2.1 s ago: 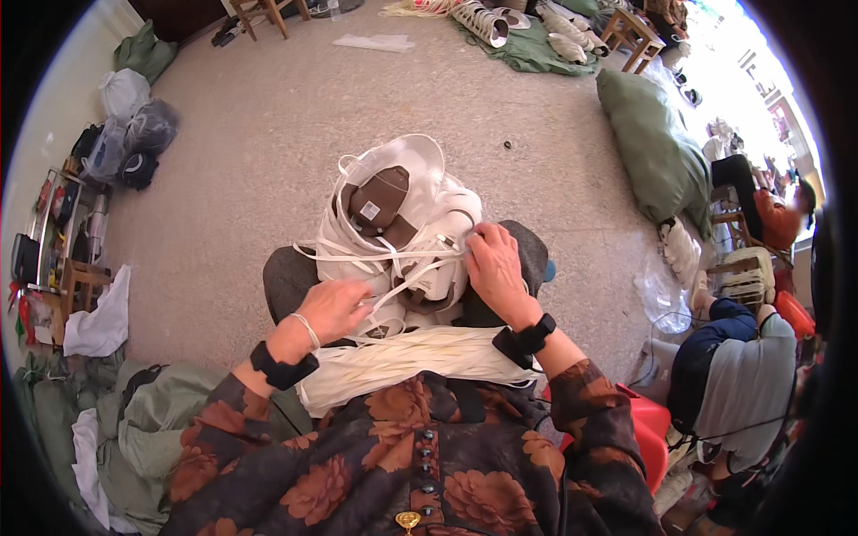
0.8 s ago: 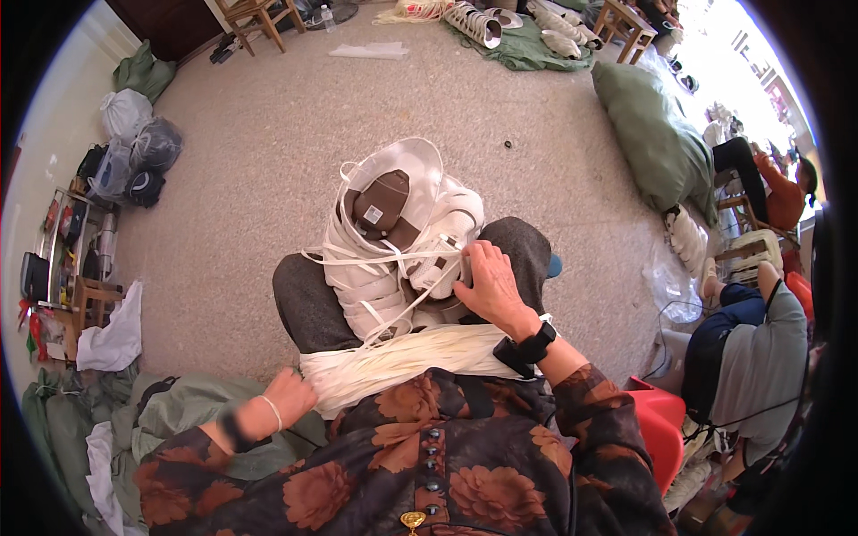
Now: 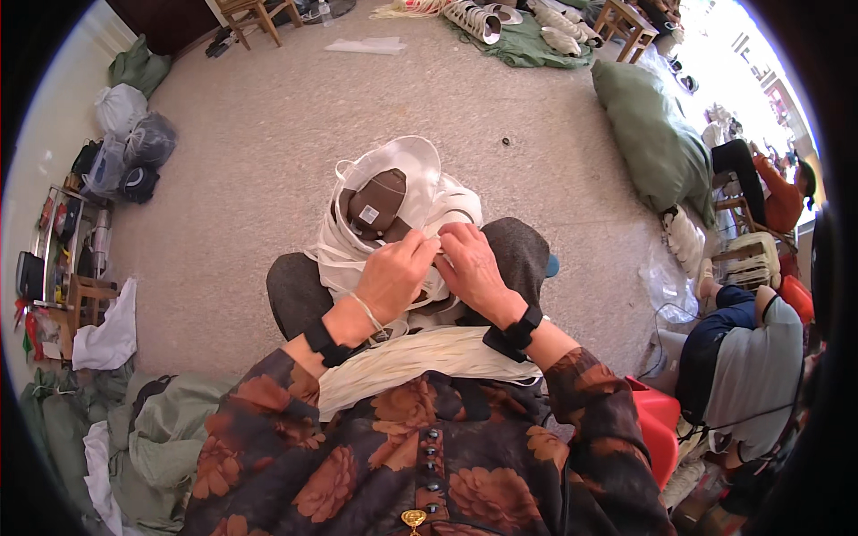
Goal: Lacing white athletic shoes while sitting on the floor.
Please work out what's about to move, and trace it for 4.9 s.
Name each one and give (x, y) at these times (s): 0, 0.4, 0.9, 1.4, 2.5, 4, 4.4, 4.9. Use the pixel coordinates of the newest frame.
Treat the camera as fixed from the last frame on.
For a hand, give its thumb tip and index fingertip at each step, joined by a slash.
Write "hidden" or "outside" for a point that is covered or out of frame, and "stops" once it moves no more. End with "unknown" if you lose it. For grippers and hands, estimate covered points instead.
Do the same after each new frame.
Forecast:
flat white shoelace: (440, 248) (488, 242) (486, 252) (488, 252) (485, 249) (469, 265) (449, 257) (459, 253)
left hand: (421, 259)/(436, 242) (404, 253)/(411, 246) (421, 242)/(416, 240) (426, 227)/(428, 229) (427, 259)/(427, 232) (438, 246)/(443, 239) (431, 256)/(426, 245) (441, 284)/(435, 279)
right hand: (445, 254)/(444, 243) (570, 229)/(558, 231) (577, 257)/(578, 249) (454, 273)/(443, 254) (451, 272)/(439, 255) (502, 272)/(502, 263) (466, 277)/(474, 281) (494, 256)/(483, 265)

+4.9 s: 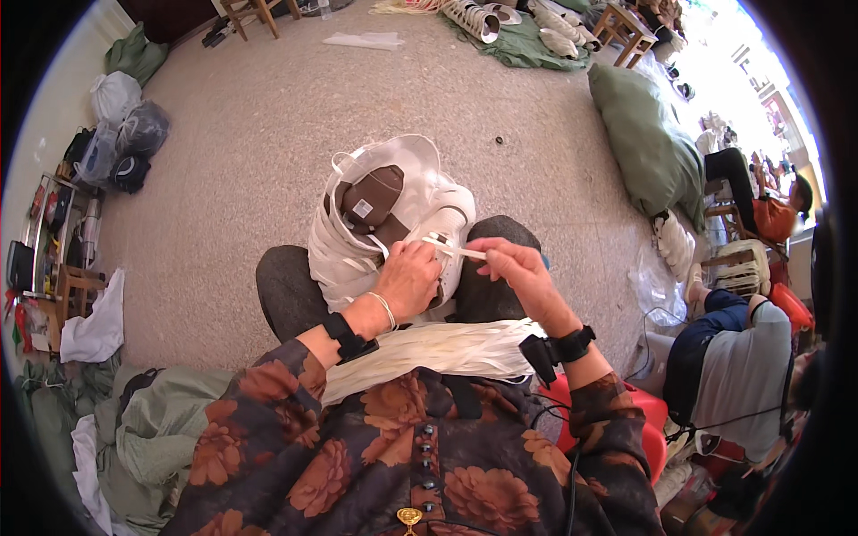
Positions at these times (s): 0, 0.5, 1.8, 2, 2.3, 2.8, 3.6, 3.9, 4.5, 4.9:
white sneaker upper: (441, 248) (438, 255) (439, 246) (438, 246) (438, 247) (442, 244) (432, 256) (432, 261) (426, 267) (431, 260)
flat white shoelace: (456, 251) (474, 284) (455, 255) (454, 255) (454, 254) (452, 251) (419, 258) (428, 248) (431, 245) (383, 263)
left hand: (436, 280)/(431, 275) (405, 273)/(418, 266) (450, 281)/(446, 269) (452, 281)/(448, 270) (453, 280)/(450, 268) (447, 270)/(456, 265) (382, 260)/(388, 268) (407, 225)/(418, 226) (413, 210)/(423, 211) (310, 229)/(314, 237)
right hand: (491, 254)/(480, 263) (530, 312)/(530, 331) (478, 268)/(471, 264) (467, 271)/(463, 268) (465, 264)/(467, 265) (468, 266)/(466, 261) (466, 246)/(470, 234) (459, 256)/(462, 252) (451, 259)/(459, 258) (451, 269)/(463, 266)

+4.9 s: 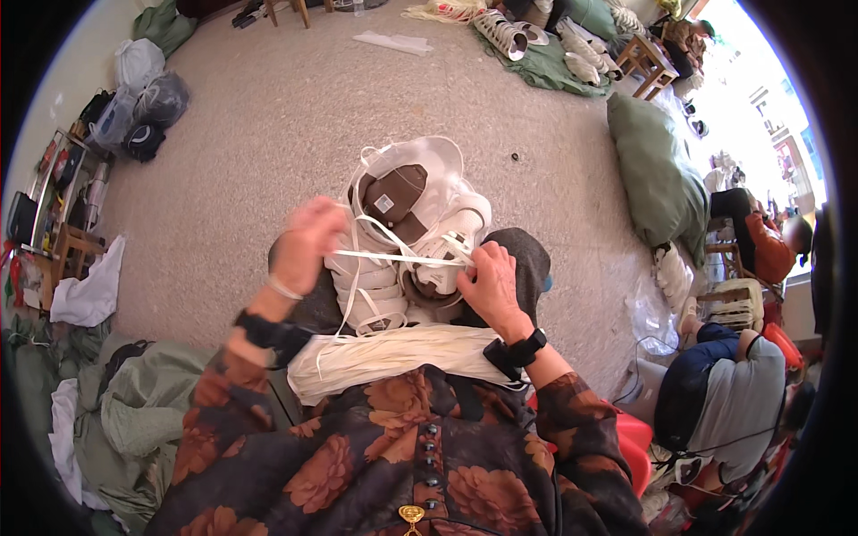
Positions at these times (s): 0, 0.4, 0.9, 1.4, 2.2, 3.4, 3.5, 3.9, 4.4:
white sneaker upper: (444, 261) (445, 259) (443, 255) (439, 259) (443, 257) (445, 249) (447, 239) (445, 263) (447, 254)
flat white shoelace: (399, 257) (382, 280) (423, 259) (472, 246) (486, 247) (499, 251) (504, 251) (465, 257) (480, 269)
left hand: (332, 215)/(335, 223) (311, 292)/(299, 285) (401, 260)/(406, 253) (385, 245)/(389, 242) (433, 233)/(432, 231) (427, 252)/(429, 239) (427, 248)/(429, 238) (425, 244)/(427, 238) (441, 241)/(443, 231)
right hand: (462, 272)/(474, 271) (462, 273)/(471, 252) (448, 267)/(451, 243) (551, 233)/(538, 233) (554, 250)/(550, 242) (447, 255)/(448, 246) (442, 252)/(447, 248) (496, 285)/(504, 289) (556, 295)/(558, 289)

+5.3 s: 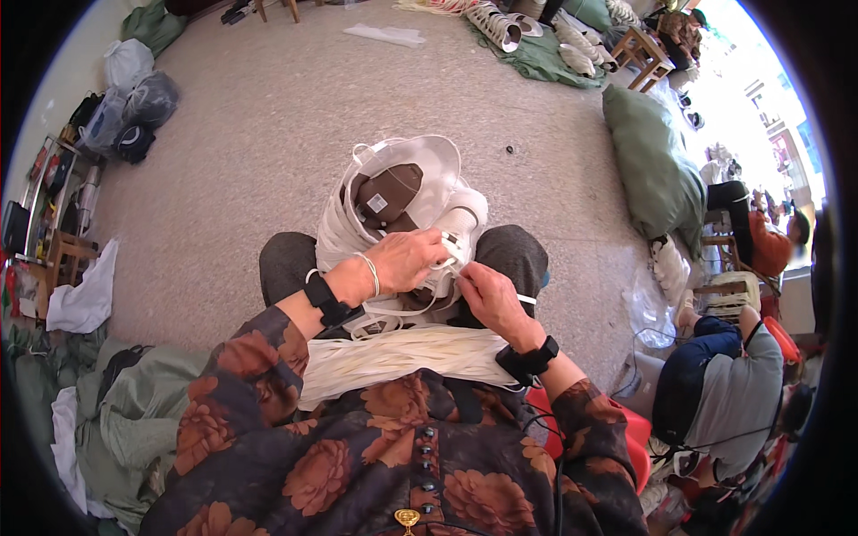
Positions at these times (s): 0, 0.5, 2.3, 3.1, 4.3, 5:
white sneaker upper: (448, 252) (445, 256) (440, 260) (447, 260) (456, 267) (445, 268)
flat white shoelace: (452, 261) (450, 259) (446, 250) (363, 216) (447, 254) (429, 246)
left hand: (430, 268)/(435, 262) (428, 234)/(427, 226) (419, 286)/(419, 281) (445, 259)/(446, 252) (442, 260)/(451, 256) (442, 265)/(450, 259)
right hand: (462, 281)/(468, 280) (471, 285)/(483, 290) (460, 269)/(460, 277) (385, 174)/(355, 163) (473, 243)/(473, 246) (447, 254)/(448, 255)

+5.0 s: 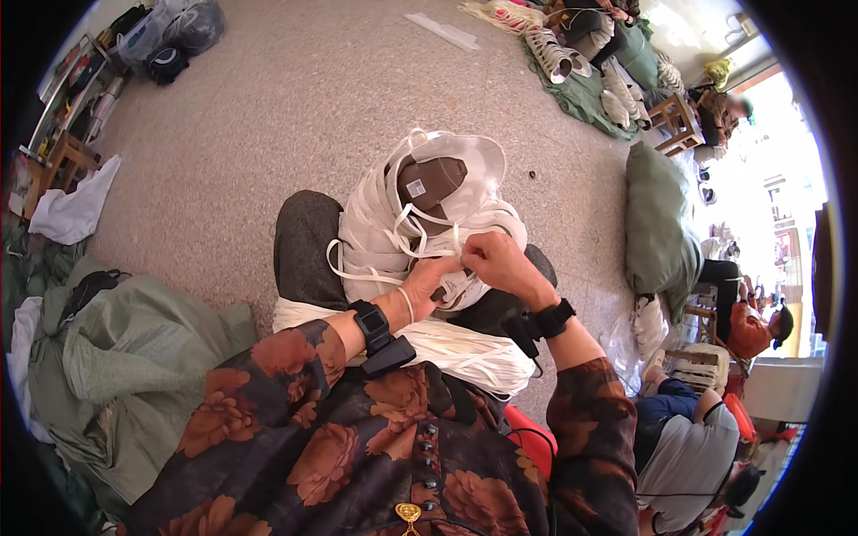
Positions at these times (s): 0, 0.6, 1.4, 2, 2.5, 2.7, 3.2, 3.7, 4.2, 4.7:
flat white shoelace: (453, 244) (462, 252) (490, 307) (467, 272) (456, 279) (466, 280) (520, 297) (487, 284) (467, 267) (464, 260)
left hand: (461, 264)/(468, 261) (461, 265)/(467, 264) (453, 268)/(460, 264) (453, 305)/(442, 301) (436, 297)/(445, 291) (420, 294)/(431, 276) (439, 275)/(440, 272) (454, 270)/(456, 269) stops
right hand: (468, 256)/(469, 256) (478, 270)/(484, 271) (573, 380)/(577, 382) (478, 284)/(471, 292) (461, 299)/(461, 300) (494, 304)/(496, 301) (665, 333)/(658, 322) (520, 278)/(510, 270) (475, 281)/(476, 283) (472, 275)/(472, 282)

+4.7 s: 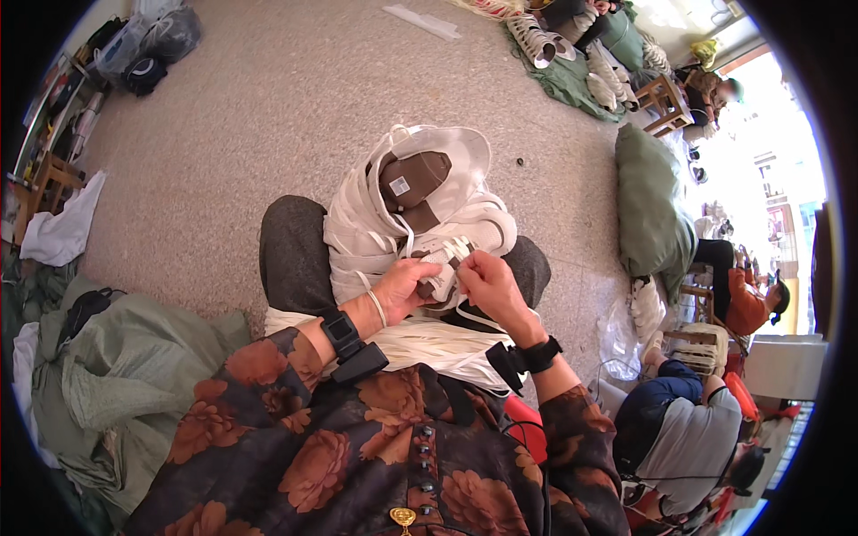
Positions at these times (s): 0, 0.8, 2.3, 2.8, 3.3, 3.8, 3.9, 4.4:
flat white shoelace: (454, 257) (448, 254) (451, 260) (465, 282) (454, 261) (455, 270) (472, 289) (518, 307)
left hand: (440, 265)/(450, 262) (447, 276)/(449, 263) (397, 199)/(397, 195) (428, 241)/(438, 234) (438, 250)/(440, 243) (434, 250)/(432, 242) (441, 250)/(439, 242) (455, 284)/(447, 280)
right hand: (463, 273)/(464, 279) (454, 257)/(461, 257) (475, 318)/(475, 323) (505, 344)/(501, 357) (448, 288)/(465, 300) (464, 301)/(466, 315) (517, 316)/(509, 336) (600, 364)/(586, 377)

